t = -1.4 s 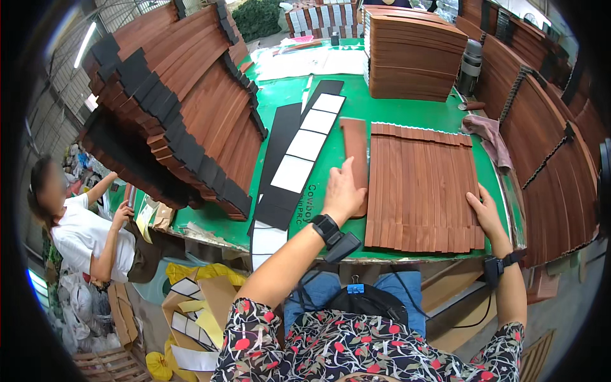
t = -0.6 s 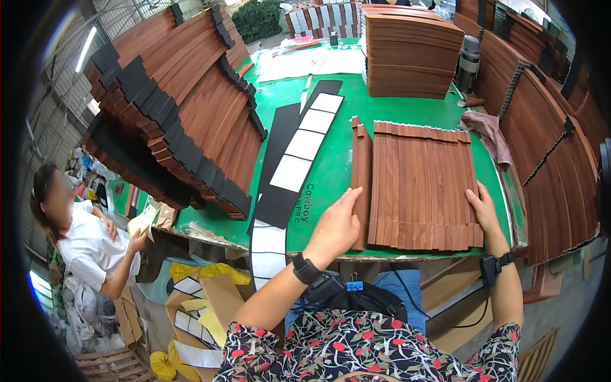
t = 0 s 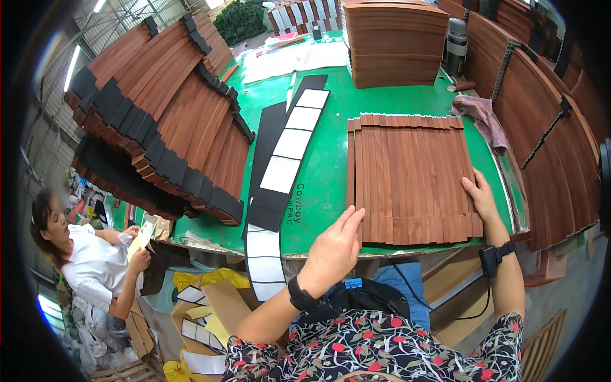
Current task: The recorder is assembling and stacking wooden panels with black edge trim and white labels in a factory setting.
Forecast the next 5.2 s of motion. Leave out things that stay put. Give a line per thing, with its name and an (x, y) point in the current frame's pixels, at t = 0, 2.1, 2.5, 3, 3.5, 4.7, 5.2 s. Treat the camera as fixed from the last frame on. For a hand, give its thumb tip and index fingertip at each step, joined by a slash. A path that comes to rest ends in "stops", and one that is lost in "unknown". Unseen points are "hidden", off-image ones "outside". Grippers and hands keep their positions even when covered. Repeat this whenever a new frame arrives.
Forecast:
black foam pad strip with white backing: (257, 191) (257, 191) (258, 217) (239, 227) (248, 234) (307, 259) (291, 194)
black foam pad strip with white backing: (289, 151) (289, 151) (298, 156) (299, 150) (305, 135) stops
small stack of wooden slats: (354, 179) (321, 153) stops
small black foam pad: hidden hidden hidden hidden hidden (290, 227) (384, 170)
left hand: (354, 236)/(357, 209) (262, 256)/(245, 245) (263, 259)/(248, 236) (234, 271)/(222, 254) (259, 315)/(239, 310) (281, 219)/(257, 182) (263, 193)/(255, 172)
right hand: (464, 179)/(464, 167) (400, 201)/(381, 165) (298, 239)/(277, 210) (311, 223)/(301, 194) (290, 186)/(296, 194) (301, 242)/(295, 212) (387, 184)/(385, 156)

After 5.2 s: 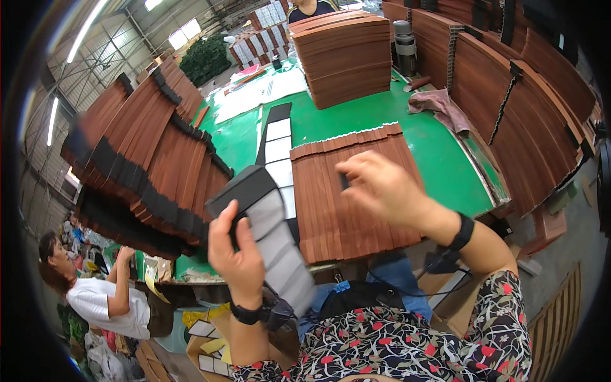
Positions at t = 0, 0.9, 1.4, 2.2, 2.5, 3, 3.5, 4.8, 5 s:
black foam pad strip with white backing: (267, 218) (280, 193) (281, 194) (281, 195) (280, 195) (280, 196) (276, 197) (303, 205) (293, 193)
brown wooden slat: (417, 177) (417, 177) (417, 177) (417, 177) (417, 177) (416, 175) (417, 176) (409, 167) (409, 167)
small black foam pad: (344, 180) (399, 130) (397, 131) (397, 131) (397, 132) (398, 133) (399, 131) (393, 125) (393, 125)
small black foam pad: hidden hidden hidden hidden hidden hidden hidden (291, 172) (328, 142)
left hand: (241, 220)/(231, 203) (287, 216)/(291, 203) (289, 220)/(292, 206) (290, 222)/(293, 208) (292, 219)/(294, 206) (291, 221)/(294, 207) (278, 224)/(280, 209) (281, 176)/(267, 155) (275, 186)/(266, 170)
right hand: (350, 192)/(342, 167) (407, 139)/(398, 125) (405, 140)/(398, 126) (404, 141)/(398, 127) (405, 141)/(398, 126) (404, 139)/(395, 127) (405, 139)/(397, 121) (301, 187)/(293, 162) (335, 156)/(329, 131)

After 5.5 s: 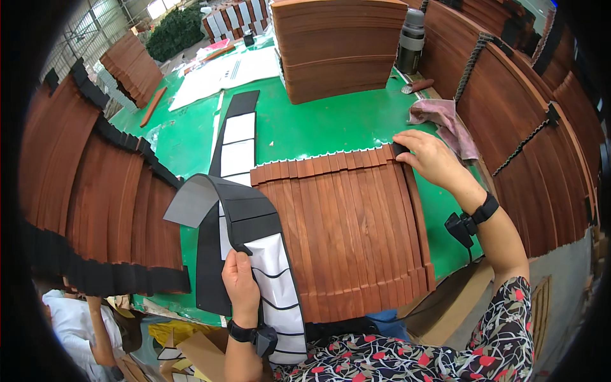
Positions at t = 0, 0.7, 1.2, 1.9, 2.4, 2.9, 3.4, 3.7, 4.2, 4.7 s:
black foam pad strip with white backing: (252, 224) (255, 228) (255, 228) (256, 227) (261, 231) (274, 279) (287, 288) (287, 251) stops
small black foam pad: (398, 149) (396, 150) (397, 150) (398, 149) (400, 150) (398, 163) stops
small black foam pad: hidden hidden hidden hidden hidden (259, 279) (273, 295) (360, 170) (394, 152) (392, 153)
left hand: (241, 250)/(248, 264) (242, 255)/(253, 258) (242, 257)/(251, 249) (244, 257)/(254, 254) (248, 260)/(255, 268) (267, 278)/(265, 270) (272, 293)/(268, 290) (274, 277)/(273, 274) (277, 282)/(278, 282) (278, 286)/(279, 283)
right hand: (400, 159)/(398, 139) (402, 157)/(398, 139) (402, 159)/(397, 140) (402, 158)/(397, 137) (406, 157)/(399, 138) (288, 280)/(269, 259) (290, 298)/(271, 272) (364, 181)/(353, 158) (398, 159)/(390, 140) (396, 161)/(388, 140)

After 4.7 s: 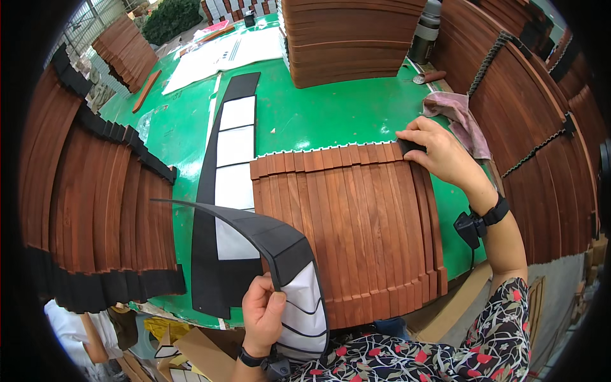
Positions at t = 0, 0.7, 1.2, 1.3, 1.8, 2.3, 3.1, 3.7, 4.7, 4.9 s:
black foam pad strip with white backing: (289, 253) (289, 253) (289, 253) (289, 253) (289, 254) (290, 252) (264, 252) (274, 284) (288, 278) (290, 274)
small black foam pad: hidden hidden hidden hidden hidden hidden hidden (280, 303) (323, 258) (386, 139)
left hand: (282, 292)/(282, 288) (283, 292)/(283, 288) (283, 293)/(282, 289) (283, 293)/(283, 289) (283, 293)/(282, 290) (282, 292)/(282, 290) (251, 294)/(257, 291) (254, 293)/(271, 297) (258, 295)/(262, 305) (274, 293)/(285, 294)
right hand: (409, 156)/(401, 134) (408, 156)/(401, 136) (410, 155)/(403, 136) (409, 155)/(403, 135) (407, 155)/(402, 135) (407, 155)/(399, 134) (384, 180)/(370, 153) (295, 322)/(271, 305) (331, 274)/(329, 245) (384, 153)/(383, 132)

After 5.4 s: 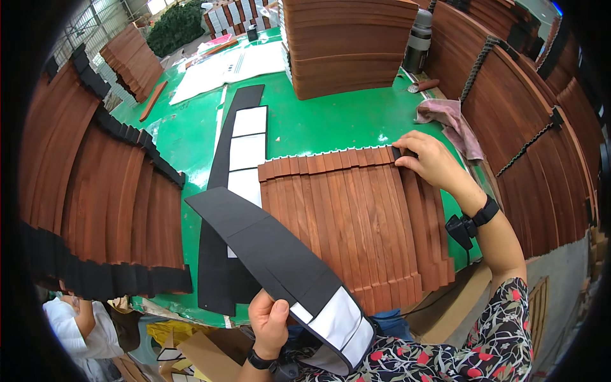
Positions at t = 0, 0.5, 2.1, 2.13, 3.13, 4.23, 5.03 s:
small black foam pad: (396, 154) (393, 152) (393, 182) stops
small black foam pad: hidden hidden hidden hidden (305, 342) (387, 154) (385, 154)
left hand: (280, 304)/(289, 284) (280, 306)/(289, 289) (261, 298)/(247, 254) (260, 298)/(246, 254) (266, 297)/(263, 270) (272, 290)/(268, 268) (272, 293)/(269, 269)
right hand: (399, 161)/(398, 144) (398, 161)/(395, 143) (355, 236)/(342, 221) (337, 268)/(322, 258) (321, 323)/(316, 315) (391, 163)/(389, 145) (390, 163)/(387, 144)

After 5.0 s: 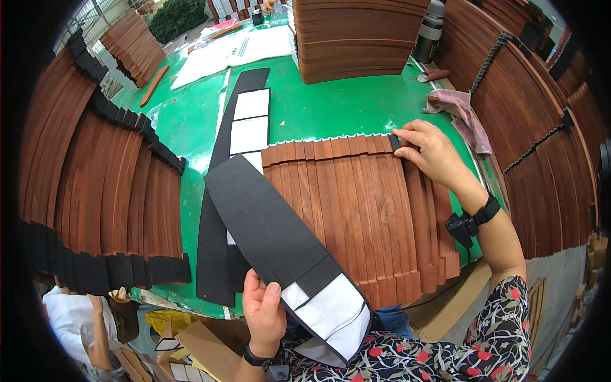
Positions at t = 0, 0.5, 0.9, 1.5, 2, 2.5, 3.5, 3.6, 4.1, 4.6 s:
black foam pad strip with white backing: (291, 255) (292, 256) (291, 256) (300, 258) (299, 272) (300, 275) (295, 254) (296, 255) (294, 256) hidden
small black foam pad: (394, 142) (393, 143) (395, 145) (421, 150) (415, 162) (415, 162) hidden hidden hidden hidden
small black foam pad: hidden hidden hidden hidden (320, 295) (321, 299) (393, 137) (389, 141) stops
left hand: (273, 284)/(270, 258) (274, 286)/(268, 260) (274, 285)/(268, 259) (280, 283)/(276, 248) (302, 292)/(300, 260) (295, 283)/(294, 261) (287, 284)/(281, 259) stops
right hand: (398, 152)/(396, 133) (397, 153)/(396, 132) (399, 154)/(393, 136) (418, 155)/(421, 131) (341, 299)/(320, 277) (338, 300)/(317, 287) (398, 148)/(396, 129) (395, 150)/(393, 130) stops

